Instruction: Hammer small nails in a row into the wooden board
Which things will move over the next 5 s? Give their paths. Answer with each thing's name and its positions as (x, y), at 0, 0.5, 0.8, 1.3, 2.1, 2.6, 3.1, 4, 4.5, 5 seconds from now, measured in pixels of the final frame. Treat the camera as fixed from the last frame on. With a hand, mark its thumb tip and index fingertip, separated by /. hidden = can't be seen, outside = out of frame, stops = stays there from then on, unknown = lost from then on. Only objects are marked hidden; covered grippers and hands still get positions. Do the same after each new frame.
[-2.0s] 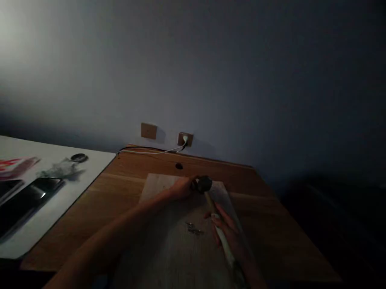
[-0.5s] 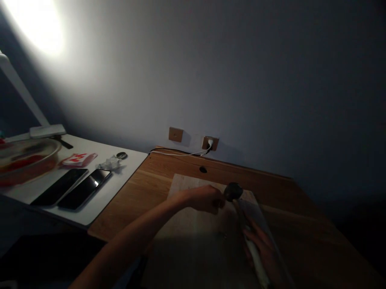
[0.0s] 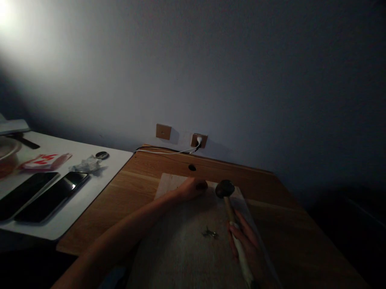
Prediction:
hammer with wooden handle: (234, 227) (225, 221) (224, 220) (227, 223) (225, 223) (224, 223) (224, 223) (223, 223) (223, 223) (227, 224)
left hand: (201, 192)/(206, 190) (201, 195)/(208, 187) (200, 194)/(207, 185) (199, 192)/(204, 192) (201, 193)/(207, 184) (200, 192)/(207, 182) (200, 193)/(208, 183) (200, 192)/(207, 183) (200, 193)/(207, 185) (209, 221)/(211, 219)
right hand: (230, 222)/(230, 208) (219, 211)/(218, 200) (220, 213)/(218, 201) (222, 213)/(219, 199) (220, 215)/(218, 201) (219, 216)/(216, 200) (218, 216)/(216, 201) (218, 217)/(215, 202) (218, 217)/(215, 201) (223, 215)/(220, 201)

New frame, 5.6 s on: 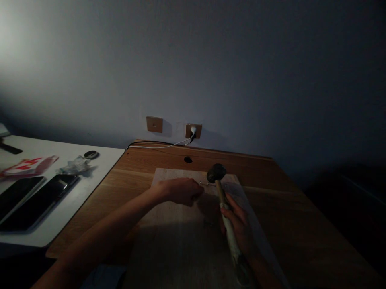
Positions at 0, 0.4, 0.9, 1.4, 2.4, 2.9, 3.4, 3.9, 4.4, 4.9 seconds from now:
hammer with wooden handle: (226, 213) (225, 212) (224, 213) (220, 212) (214, 216) (214, 216) (214, 216) (213, 216) (213, 216) (228, 212)
left hand: (189, 202)/(195, 202) (187, 180)/(192, 183) (189, 182)/(197, 183) (190, 183)/(197, 176) (189, 183)/(197, 174) (188, 183)/(196, 175) (188, 183)/(196, 175) (188, 183)/(196, 174) (189, 184)/(196, 176) (201, 211)/(204, 207)
right hand: (220, 204)/(219, 190) (220, 205)/(217, 190) (219, 205)/(216, 190) (214, 204)/(211, 190) (208, 208)/(204, 191) (207, 208)/(204, 192) (208, 208)/(204, 192) (207, 209)/(205, 191) (207, 210)/(205, 192) (223, 200)/(221, 190)

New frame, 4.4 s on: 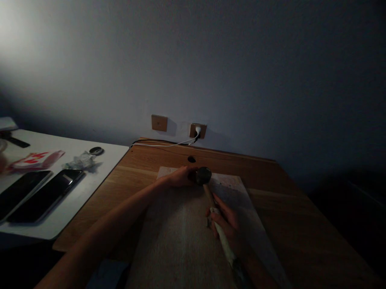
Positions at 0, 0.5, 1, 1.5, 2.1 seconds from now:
hammer with wooden handle: (217, 217) (232, 213) stops
left hand: (192, 184)/(200, 176) (204, 211)/(208, 208) (203, 222)/(204, 222) (197, 213)/(202, 212) (185, 182)/(191, 179)
right hand: (211, 210)/(209, 192) (228, 201)/(225, 191) (227, 203)/(222, 196) stops

